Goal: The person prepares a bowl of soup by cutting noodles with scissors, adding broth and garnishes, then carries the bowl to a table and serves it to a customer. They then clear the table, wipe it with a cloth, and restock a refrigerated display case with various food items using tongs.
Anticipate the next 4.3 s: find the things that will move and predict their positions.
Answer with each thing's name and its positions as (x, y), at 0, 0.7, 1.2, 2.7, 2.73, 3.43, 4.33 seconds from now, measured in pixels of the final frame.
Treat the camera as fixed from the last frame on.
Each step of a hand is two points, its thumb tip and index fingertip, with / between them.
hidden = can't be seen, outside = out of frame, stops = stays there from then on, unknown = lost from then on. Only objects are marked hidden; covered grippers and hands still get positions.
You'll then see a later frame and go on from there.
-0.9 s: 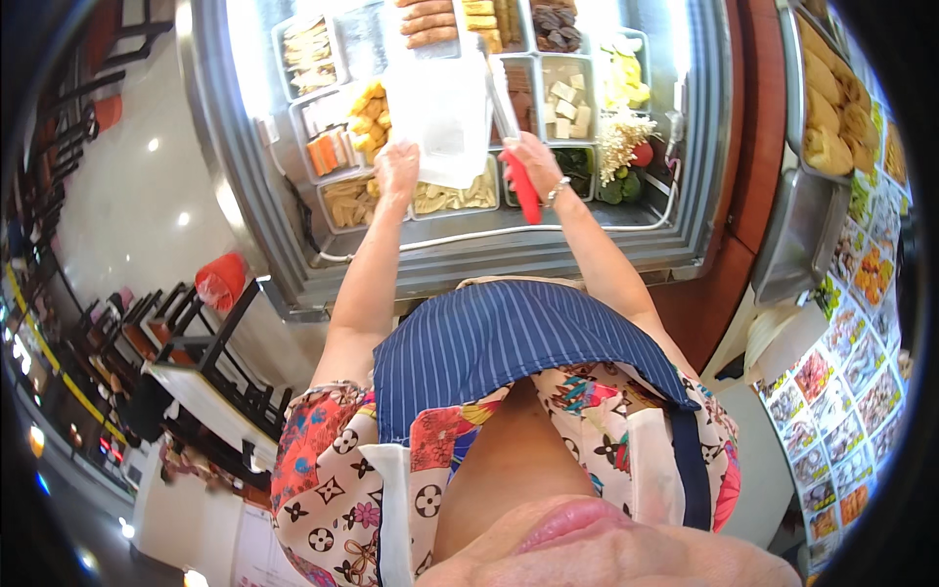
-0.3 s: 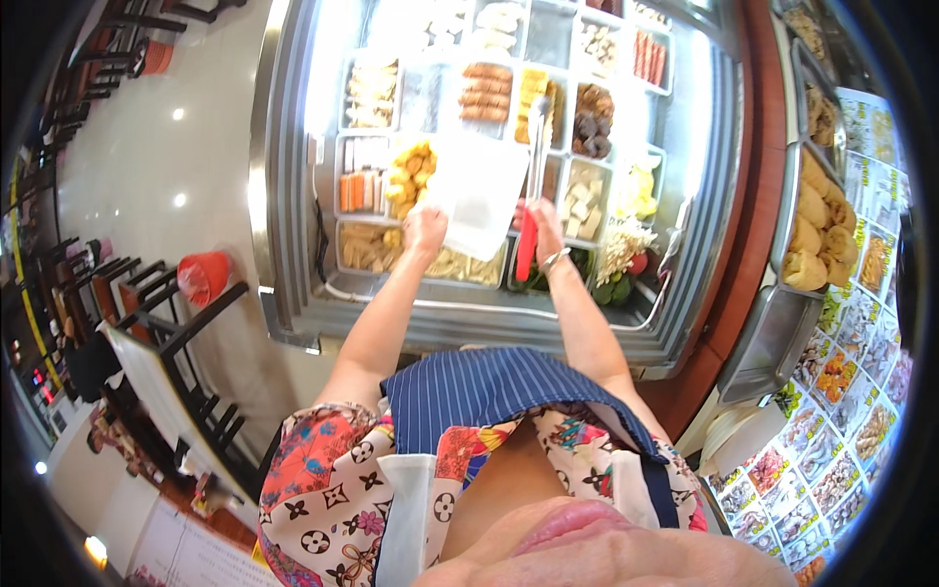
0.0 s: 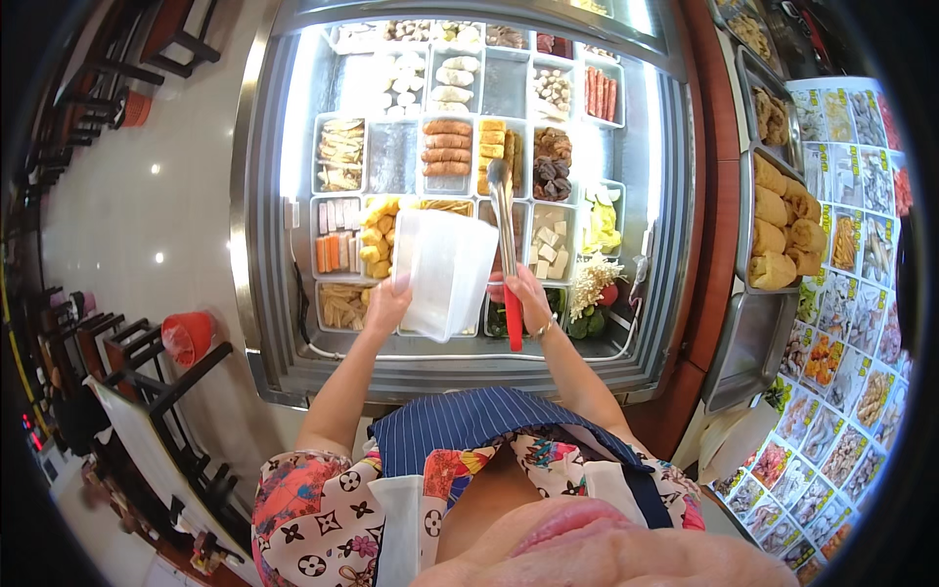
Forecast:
translucent plastic container: (443, 273) (459, 325) (463, 349) (484, 341) (484, 343) (456, 298) (747, 303)
metal tongs with red handle: (508, 252) (557, 170) (493, 152) (566, 167) (567, 169) (551, 257) (490, 284)
left hand: (409, 289)/(410, 285) (416, 318)/(422, 302) (418, 345)/(424, 326) (443, 334)/(451, 317) (444, 333)/(451, 316) (417, 300)/(417, 292) (638, 220)/(636, 200)
right hand: (509, 277)/(501, 268) (554, 178)/(559, 175) (494, 156)/(499, 154) (568, 175)/(574, 170) (567, 178)/(575, 174) (560, 275)/(540, 273) (489, 289)/(475, 291)

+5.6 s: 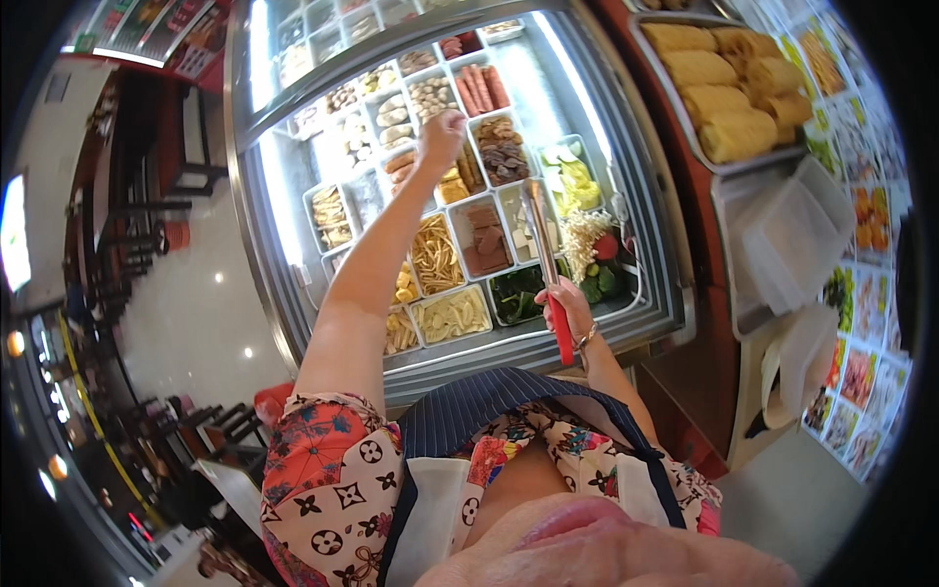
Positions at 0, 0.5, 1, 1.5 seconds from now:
metal tongs with red handle: (549, 271) (572, 276) (573, 243) (574, 249)
sliding glass display case lid: (340, 29) (255, 119) (412, 116) (433, 183)
left hand: (461, 120)/(461, 118) (352, 84)/(338, 68) (394, 135)/(377, 117) (473, 273)/(460, 247)
right hand: (551, 287)/(546, 290) (575, 288)/(569, 287) (574, 270)/(569, 260) (575, 276)/(571, 267)

